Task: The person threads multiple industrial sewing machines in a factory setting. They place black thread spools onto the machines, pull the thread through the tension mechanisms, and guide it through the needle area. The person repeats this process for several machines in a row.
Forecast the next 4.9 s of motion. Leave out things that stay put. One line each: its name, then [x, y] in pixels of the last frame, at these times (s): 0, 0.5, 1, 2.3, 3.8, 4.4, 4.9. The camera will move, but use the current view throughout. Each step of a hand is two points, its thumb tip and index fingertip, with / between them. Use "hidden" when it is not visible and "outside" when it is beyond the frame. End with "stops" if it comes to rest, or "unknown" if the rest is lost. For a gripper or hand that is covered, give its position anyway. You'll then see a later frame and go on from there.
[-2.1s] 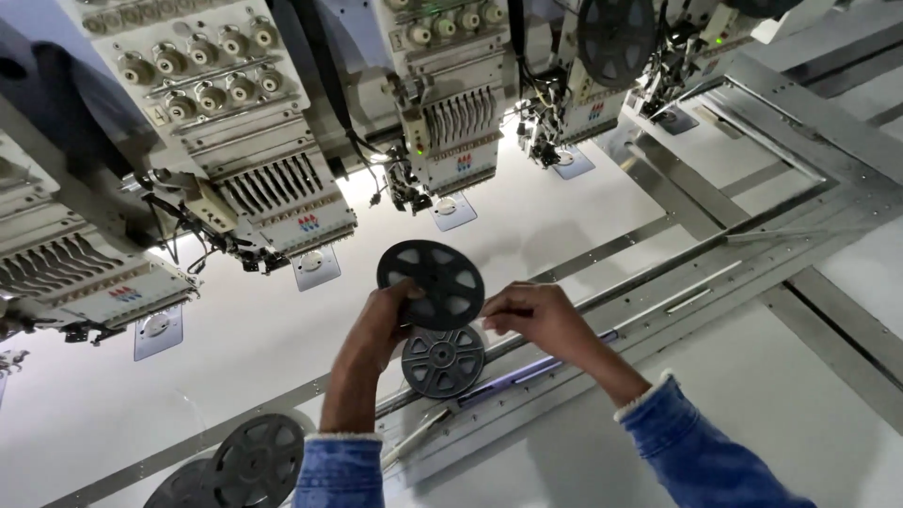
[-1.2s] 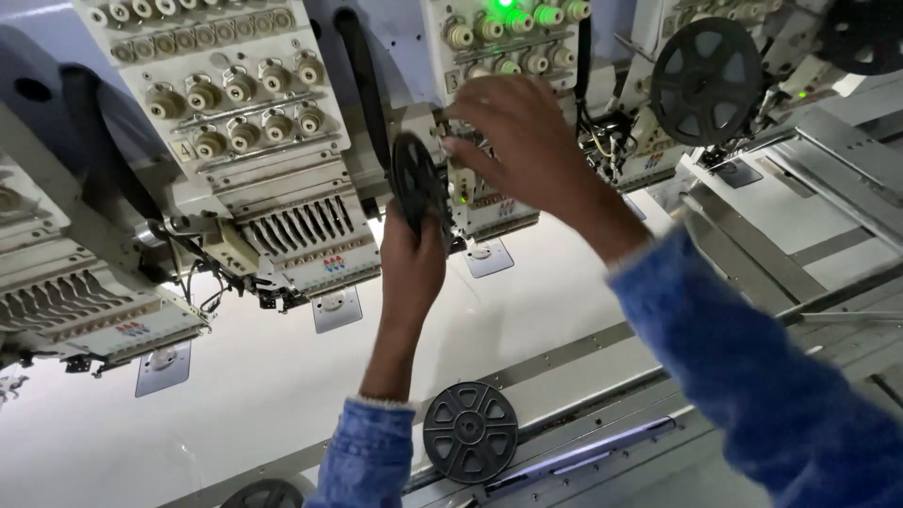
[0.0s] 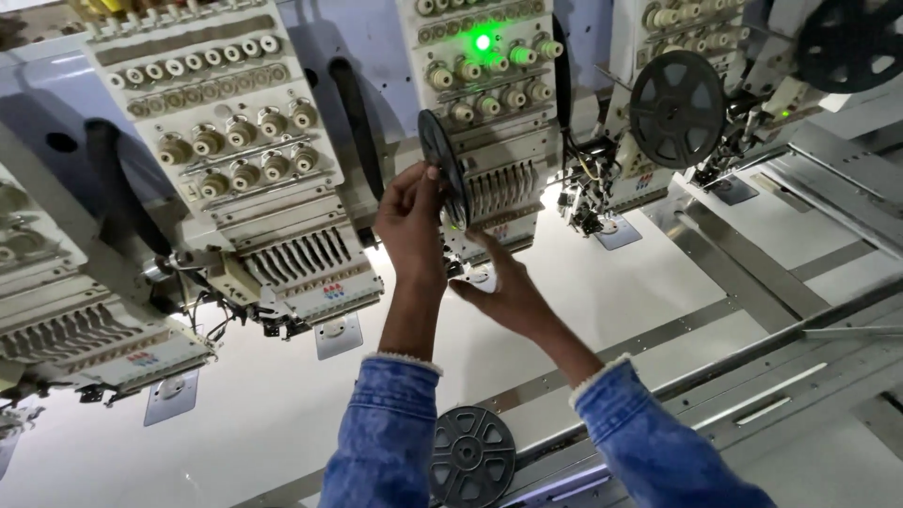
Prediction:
thin translucent thread strip: hidden [475, 321] [465, 334] [460, 324] [456, 319] [452, 298] [451, 298]
left hand: [434, 170]/[428, 163] [482, 321]/[483, 310] [442, 283]/[460, 294] [443, 315]/[434, 321] [454, 306]/[453, 315] [447, 295]/[447, 298] [447, 298]/[449, 300]
right hand: [453, 288]/[466, 230] [484, 343]/[469, 336] [473, 367]/[462, 370] [476, 338]/[474, 335] [465, 316]/[461, 319] [456, 293]/[455, 300] [458, 296]/[457, 304]

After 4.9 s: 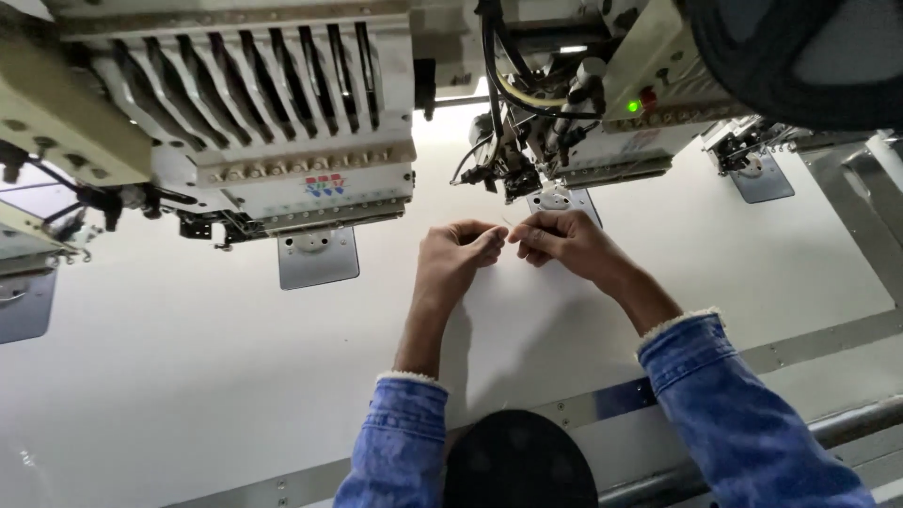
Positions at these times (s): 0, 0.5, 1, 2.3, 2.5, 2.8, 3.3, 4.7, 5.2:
thin translucent thread strip: [506, 229] [506, 234] [498, 203] stops
left hand: [504, 230]/[502, 232] [504, 232]/[500, 231] [490, 209]/[485, 213] [488, 195]/[485, 201] [487, 196]/[483, 202] [486, 197]/[483, 202] [487, 196]/[485, 202] [485, 196]/[481, 202] [480, 196]/[477, 201]
right hand: [518, 228]/[511, 239] [517, 224]/[513, 241] [512, 192]/[521, 233] [525, 205]/[507, 220] stops

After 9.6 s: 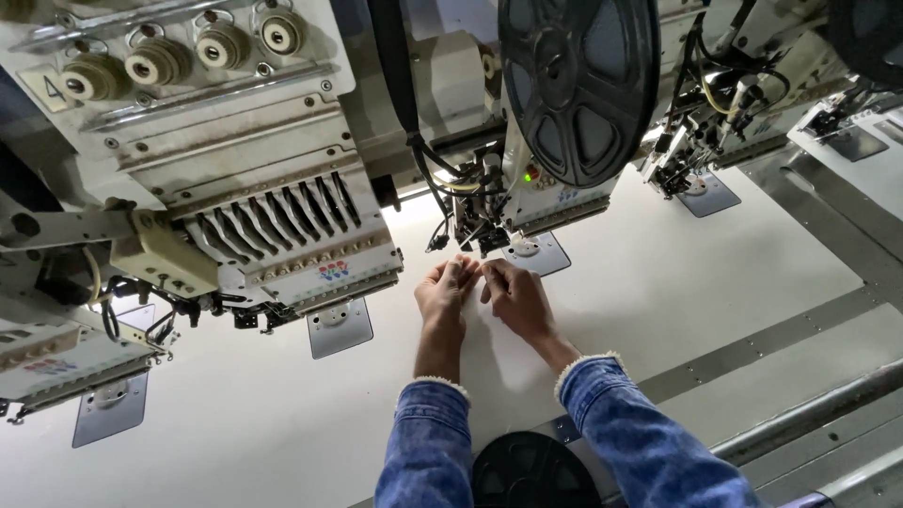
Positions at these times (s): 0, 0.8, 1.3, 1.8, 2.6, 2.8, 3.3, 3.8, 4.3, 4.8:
right hand: [490, 267]/[479, 276] [489, 261]/[479, 270] [482, 248]/[477, 262] [470, 253]/[478, 267] [479, 254]/[480, 275] stops

